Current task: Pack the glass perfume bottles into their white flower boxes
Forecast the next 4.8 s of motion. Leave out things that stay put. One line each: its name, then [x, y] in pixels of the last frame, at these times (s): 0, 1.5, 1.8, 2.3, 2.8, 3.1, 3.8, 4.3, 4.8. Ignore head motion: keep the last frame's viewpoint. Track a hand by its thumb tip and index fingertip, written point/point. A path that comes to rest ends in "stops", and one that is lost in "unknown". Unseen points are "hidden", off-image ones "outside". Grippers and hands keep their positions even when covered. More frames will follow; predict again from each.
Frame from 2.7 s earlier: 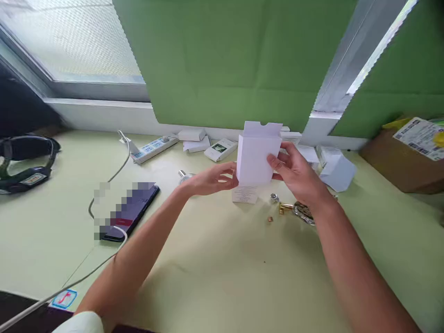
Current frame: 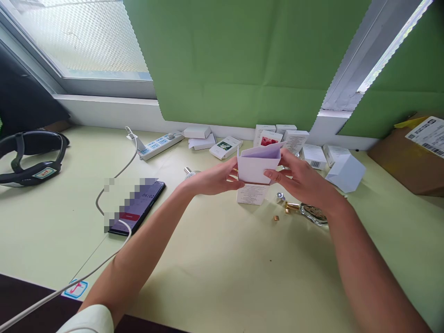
white cardboard box liner: [258, 165] [262, 168] [260, 174] [255, 174] [250, 175] [247, 178] [249, 178] [255, 179] [254, 179]
left hand: [246, 186]/[256, 170] [247, 186]/[252, 176] [253, 180]/[251, 175] [249, 172]/[252, 166] [240, 176]/[250, 172] [239, 181]/[249, 175] [249, 176]/[252, 168] [247, 183]/[246, 192] [248, 185]/[246, 193]
right hand: [267, 175]/[266, 166] [269, 175]/[263, 166] [268, 185]/[271, 184] [267, 174]/[266, 173] [262, 178]/[261, 176] [257, 175]/[257, 175] [257, 178]/[259, 182] [252, 198]/[249, 189] [251, 198]/[248, 191]

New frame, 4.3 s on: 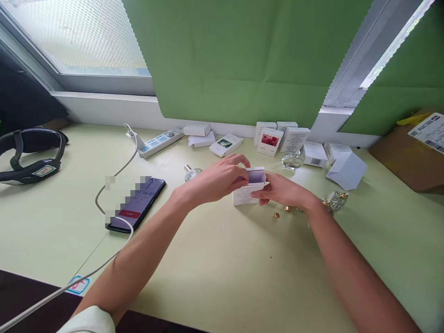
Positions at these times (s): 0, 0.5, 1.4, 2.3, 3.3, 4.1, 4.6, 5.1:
white flower-print perfume box: [248, 190] [249, 189] [247, 181] [251, 177] [256, 179] [255, 181] [253, 182] [254, 190]
white cardboard box liner: [255, 177] [255, 176] [248, 158] hidden hidden hidden hidden hidden
left hand: [248, 181]/[247, 190] [248, 182]/[247, 190] [244, 165]/[246, 171] [251, 164]/[258, 159] [254, 156]/[258, 150] [256, 161]/[261, 158] [248, 165]/[254, 165] [244, 169]/[249, 174]
right hand: [253, 195]/[250, 186] [252, 196]/[249, 188] [249, 196]/[244, 178] [250, 192]/[247, 176] [265, 156]/[237, 166] [261, 160]/[238, 172] [258, 167]/[240, 171] [255, 193]/[241, 176]

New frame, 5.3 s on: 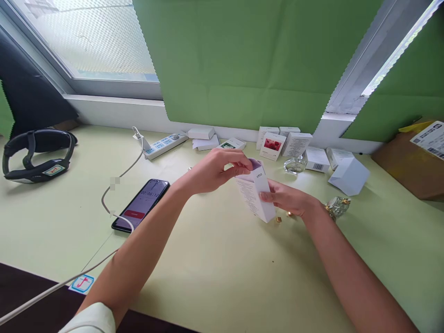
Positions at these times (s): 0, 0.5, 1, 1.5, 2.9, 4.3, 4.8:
white flower-print perfume box: [257, 192] [259, 193] [256, 184] [253, 180] [252, 180] hidden [243, 174]
left hand: [249, 169]/[254, 174] [251, 175]/[255, 181] [249, 178]/[255, 180] [250, 171]/[254, 167] [251, 172]/[252, 176] [270, 181]/[267, 178] [291, 205]/[294, 199]
right hand: [258, 196]/[245, 177] [258, 195]/[245, 175] [251, 198]/[249, 168] [250, 198]/[249, 165] [260, 192]/[251, 169] [331, 162]/[330, 158] [327, 164]/[329, 158]

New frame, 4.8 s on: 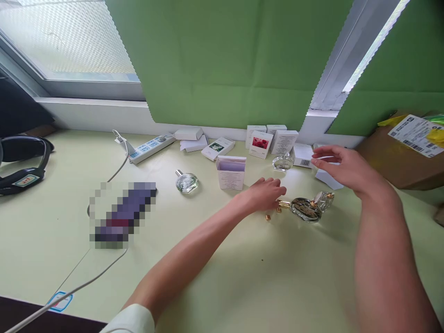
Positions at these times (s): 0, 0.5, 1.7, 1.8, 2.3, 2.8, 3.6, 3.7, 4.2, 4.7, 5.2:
white flower-print perfume box: [231, 174] [231, 174] [231, 176] [232, 179] [244, 185] [241, 186] [226, 172] [225, 172] [224, 173] [235, 161] [235, 161]
clear oval glass perfume bottle: [282, 162] [282, 162] [282, 162] [282, 162] [282, 162] [282, 162] [282, 162] [282, 162] [281, 164] [283, 161] [299, 161]
left hand: [279, 203]/[282, 196] [274, 202]/[279, 192] [225, 157]/[234, 150] [229, 155]/[232, 162] [252, 155]/[239, 164] [250, 159]/[238, 165] [214, 153]/[224, 158] [214, 154]/[223, 159] [222, 154]/[228, 159] [275, 205]/[282, 193] [270, 194]/[280, 189]
right hand: [310, 161]/[312, 155] [309, 162]/[309, 157] [270, 166]/[270, 156] [242, 183]/[243, 158] [246, 178]/[244, 156] [235, 182]/[237, 156] [307, 164]/[310, 153] [303, 164]/[307, 154] [285, 166]/[284, 154] [286, 161]/[285, 151] [307, 161]/[312, 140]

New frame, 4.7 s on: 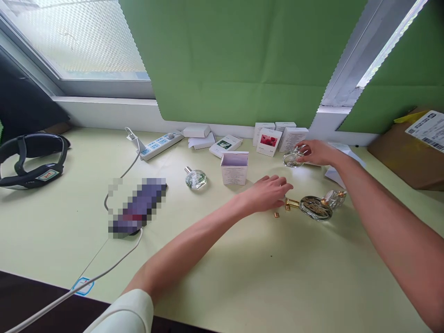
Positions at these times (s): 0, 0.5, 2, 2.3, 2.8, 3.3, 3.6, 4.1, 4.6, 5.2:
clear oval glass perfume bottle: [293, 158] [317, 158] [253, 198] [253, 194] stops
left hand: [284, 202]/[291, 190] [279, 191]/[288, 186] [260, 148]/[264, 146] [259, 161]/[265, 156] [255, 180]/[263, 180] [253, 184]/[261, 183] [255, 185]/[262, 184] [260, 181]/[262, 183] [262, 182]/[261, 181] [262, 182]/[262, 178]
right hand: [295, 159]/[294, 149] [320, 158]/[325, 137] [257, 198]/[252, 191] [256, 196]/[254, 189] [256, 196]/[251, 185] [256, 197]/[253, 188] [256, 196]/[253, 188] [257, 196]/[250, 186] stops

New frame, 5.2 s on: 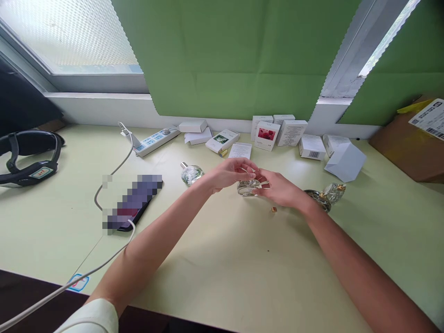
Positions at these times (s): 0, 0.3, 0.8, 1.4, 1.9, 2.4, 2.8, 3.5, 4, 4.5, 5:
white flower-print perfume box: [240, 151] [240, 151] [241, 155] [246, 163] [246, 159] [232, 149] [235, 147] [230, 151] [229, 151] [233, 153] [233, 153]
silver perfume cap: hidden hidden hidden hidden [270, 177] [270, 176] [268, 171] [263, 166] [254, 169] [252, 170] [250, 173]
left hand: [258, 177]/[258, 172] [255, 168]/[256, 165] [238, 158]/[234, 144] [245, 165]/[240, 146] [246, 174]/[239, 146] [220, 144]/[235, 146] [236, 162]/[229, 129] [237, 153]/[231, 128] [226, 150]/[234, 130] [231, 147]/[236, 133] [231, 146]/[238, 136]
right hand: [252, 191]/[246, 178] [267, 183]/[260, 170] [270, 184]/[259, 178] [269, 183]/[258, 176] [273, 181]/[263, 174] [271, 177]/[264, 172] [269, 166]/[269, 161] [264, 162]/[264, 163] [258, 171]/[255, 164] [257, 171]/[252, 167] [256, 176]/[251, 171]

